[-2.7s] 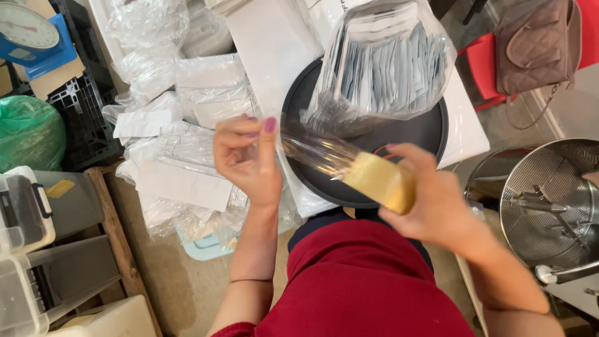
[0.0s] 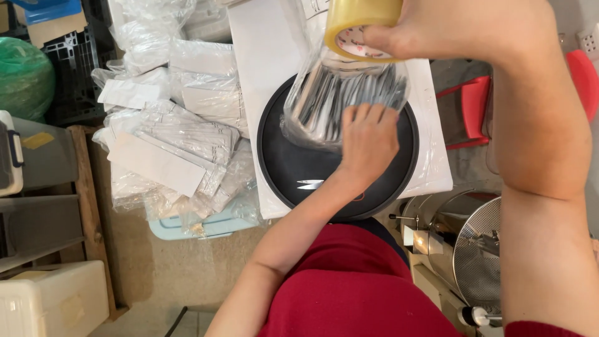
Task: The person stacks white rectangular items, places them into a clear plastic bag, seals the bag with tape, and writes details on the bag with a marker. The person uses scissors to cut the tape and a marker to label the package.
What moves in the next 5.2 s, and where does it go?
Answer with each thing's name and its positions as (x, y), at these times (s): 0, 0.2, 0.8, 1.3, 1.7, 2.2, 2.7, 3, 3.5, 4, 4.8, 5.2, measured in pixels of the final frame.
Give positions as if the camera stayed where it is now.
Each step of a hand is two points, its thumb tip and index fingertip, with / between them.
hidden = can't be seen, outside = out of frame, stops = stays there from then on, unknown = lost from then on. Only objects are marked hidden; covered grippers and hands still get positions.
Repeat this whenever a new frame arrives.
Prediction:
roll of clear packing tape: (365, 28) (363, 41) (415, 99) (396, 134) (374, 128) (375, 131) (380, 132) (383, 137) (385, 141) (382, 139) (368, 148) (374, 147)
clear plastic bag of white packets: (344, 92) (330, 94) (314, 84) (315, 84) (317, 81) (312, 79) (324, 89) stops
red-handled scissors: (323, 185) (323, 185) (323, 185) (323, 185) (323, 185) (323, 185) (323, 185) (323, 185) (323, 185) (323, 185) (353, 183) (447, 130)
left hand: (387, 116)/(390, 121) (367, 116)/(369, 122) (319, 102)/(323, 110) (315, 99)/(317, 109) (321, 103)/(321, 98) (347, 127)/(361, 106) (386, 148)/(357, 130) (391, 137)/(357, 130) (381, 125)/(371, 124) (370, 123)/(365, 123) (359, 130)/(358, 132) (364, 132)/(365, 135)
right hand: (344, 43)/(412, 22) (359, 53)/(378, 15) (414, 126)/(396, 97) (390, 151)/(377, 131) (375, 145)/(357, 122) (370, 146)/(395, 105) (381, 149)/(393, 109) (384, 154)/(393, 117) (378, 163)/(395, 119) (351, 199)/(350, 195) (369, 188)/(359, 174) (459, 149)/(470, 136)

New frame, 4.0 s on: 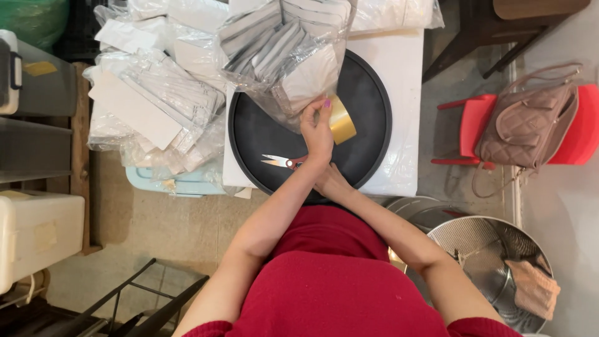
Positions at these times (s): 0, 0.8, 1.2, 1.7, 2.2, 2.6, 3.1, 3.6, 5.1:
roll of clear packing tape: (340, 121) (325, 127) (330, 127) (332, 126) (326, 138) (302, 163) (283, 166) (295, 157) (374, 155)
clear plastic bag of white packets: (285, 56) (285, 56) (285, 56) (285, 56) (285, 56) (285, 56) (290, 56) (276, 49) (276, 99)
red-handled scissors: (290, 163) (314, 165) (394, 120) (372, 89) (382, 98) (351, 145) (345, 141) stops
left hand: (329, 102)/(327, 101) (319, 107)/(320, 110) (322, 109)/(324, 113) (324, 107)/(327, 112) (326, 121)/(326, 123) (298, 145)/(299, 148) (275, 149)/(277, 155) (298, 150)/(298, 150) (321, 48)/(312, 54)
right hand: (309, 180)/(309, 175) (333, 174)/(325, 159) (409, 145)/(425, 135) (391, 96)/(414, 77) (402, 115)/(408, 92) (369, 147)/(360, 132) (318, 96)/(337, 98) (302, 164)/(298, 143) (391, 155)/(390, 160)

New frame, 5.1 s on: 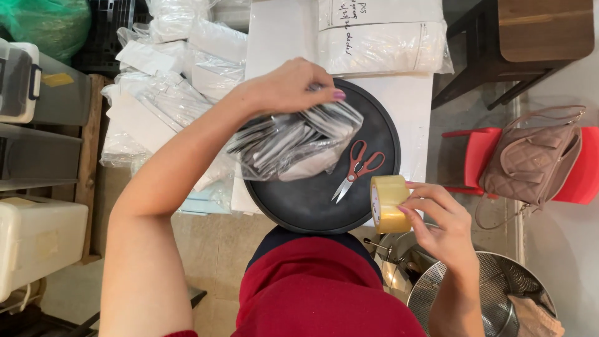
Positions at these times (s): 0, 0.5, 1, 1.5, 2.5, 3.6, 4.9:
roll of clear packing tape: (389, 203) (388, 207) (389, 209) (390, 206) (389, 192) (302, 159) (272, 123)
clear plastic bag of white packets: (295, 139) (287, 150) (282, 148) (284, 144) (285, 139) (318, 108) (318, 108)
left hand: (344, 100)/(334, 102) (337, 126)/(316, 108) (330, 116)/(321, 113) (330, 108)/(331, 102) (318, 92)/(316, 96) (332, 155)/(318, 158) (304, 81)/(289, 103)
right hand: (407, 205)/(405, 209) (400, 204)/(401, 209) (401, 206)/(402, 212) (405, 200)/(403, 203) (408, 186)/(408, 192) outside/(481, 9) (352, 98)/(351, 92)

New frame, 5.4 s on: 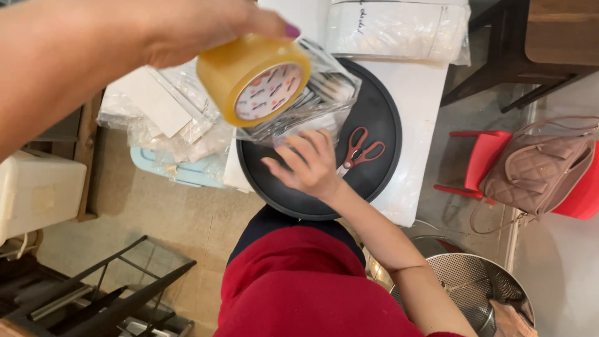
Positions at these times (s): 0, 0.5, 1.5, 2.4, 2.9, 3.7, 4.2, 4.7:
roll of clear packing tape: (255, 79) (236, 79) (183, 170) (165, 164) (168, 161) (205, 187) (217, 195) (202, 190)
clear plastic bag of white packets: (314, 98) (304, 106) (283, 86) (279, 86) (283, 85) (294, 93) stops
left hand: (296, 36)/(287, 48) (269, 12)/(262, 31) (195, 151)/(218, 135) (169, 138)/(200, 123) (170, 136)/(201, 120) (209, 186)/(229, 153) (222, 195)/(233, 168) (207, 191)/(219, 157)
right hand: (263, 159)/(280, 149) (234, 119)/(242, 126) (273, 95)/(271, 109) (232, 107)/(246, 117) (246, 116)/(253, 124) (274, 103)/(287, 113) (287, 96)/(290, 109) (260, 119)/(265, 130)

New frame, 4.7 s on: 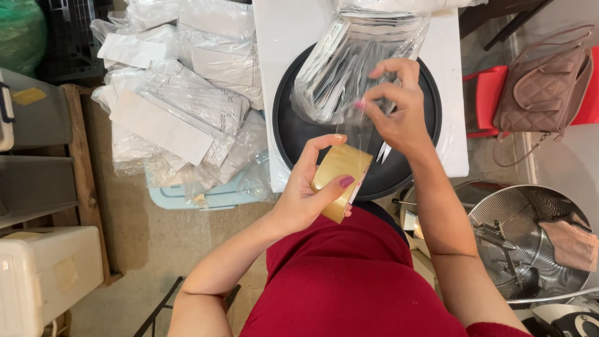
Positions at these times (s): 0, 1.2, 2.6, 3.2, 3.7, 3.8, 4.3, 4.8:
roll of clear packing tape: (341, 182) (338, 176) (335, 179) (340, 161) (345, 154) (345, 155) (346, 151) (347, 150)
red-handled scissors: (386, 150) (386, 150) (386, 150) (386, 150) (386, 150) (386, 150) (397, 132) (410, 158)
left hand: (351, 180)/(344, 144) (343, 174)/(343, 149) (349, 180)/(344, 148) (355, 152)/(348, 140) (352, 136)/(352, 135) (351, 136)/(354, 135) (344, 136)/(345, 131) (347, 133)/(346, 132)
right hand: (356, 98)/(364, 108) (370, 84)/(371, 90) (375, 127)/(376, 128) (340, 120)/(355, 93) (341, 130)/(386, 96) (400, 111)/(418, 96) (416, 125)/(403, 115) (425, 165)/(433, 154)

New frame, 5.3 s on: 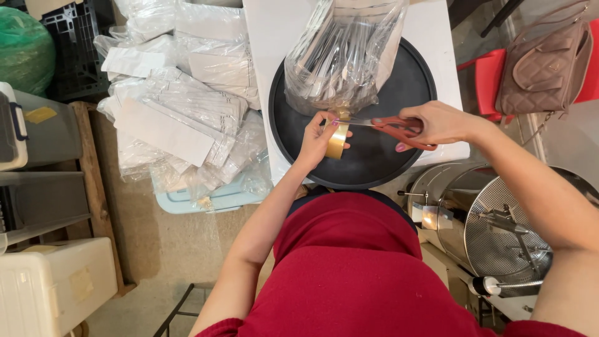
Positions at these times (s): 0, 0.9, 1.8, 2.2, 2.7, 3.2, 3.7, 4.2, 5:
roll of clear packing tape: (337, 139) (300, 170) (315, 155) (325, 158) stops
clear plastic bag of white packets: (344, 56) (344, 56) (344, 56) (344, 56) (347, 56) (353, 50) (351, 58) (341, 101) (345, 93)
left hand: (337, 121)/(337, 120) (306, 160)/(308, 154) (335, 170)/(343, 155) (345, 177)/(353, 141) (309, 75)/(311, 64) (331, 59)/(322, 37) (347, 73)/(323, 36) (328, 129)/(307, 99) (311, 125)/(284, 105)
right hand: (399, 150)/(410, 132) (400, 148)/(400, 129) (351, 150)/(347, 143) (367, 124)/(363, 118) (362, 85)/(394, 38) (363, 91)/(374, 63) (365, 56)/(405, 2) (349, 100)/(394, 45) (359, 71)/(375, 45)

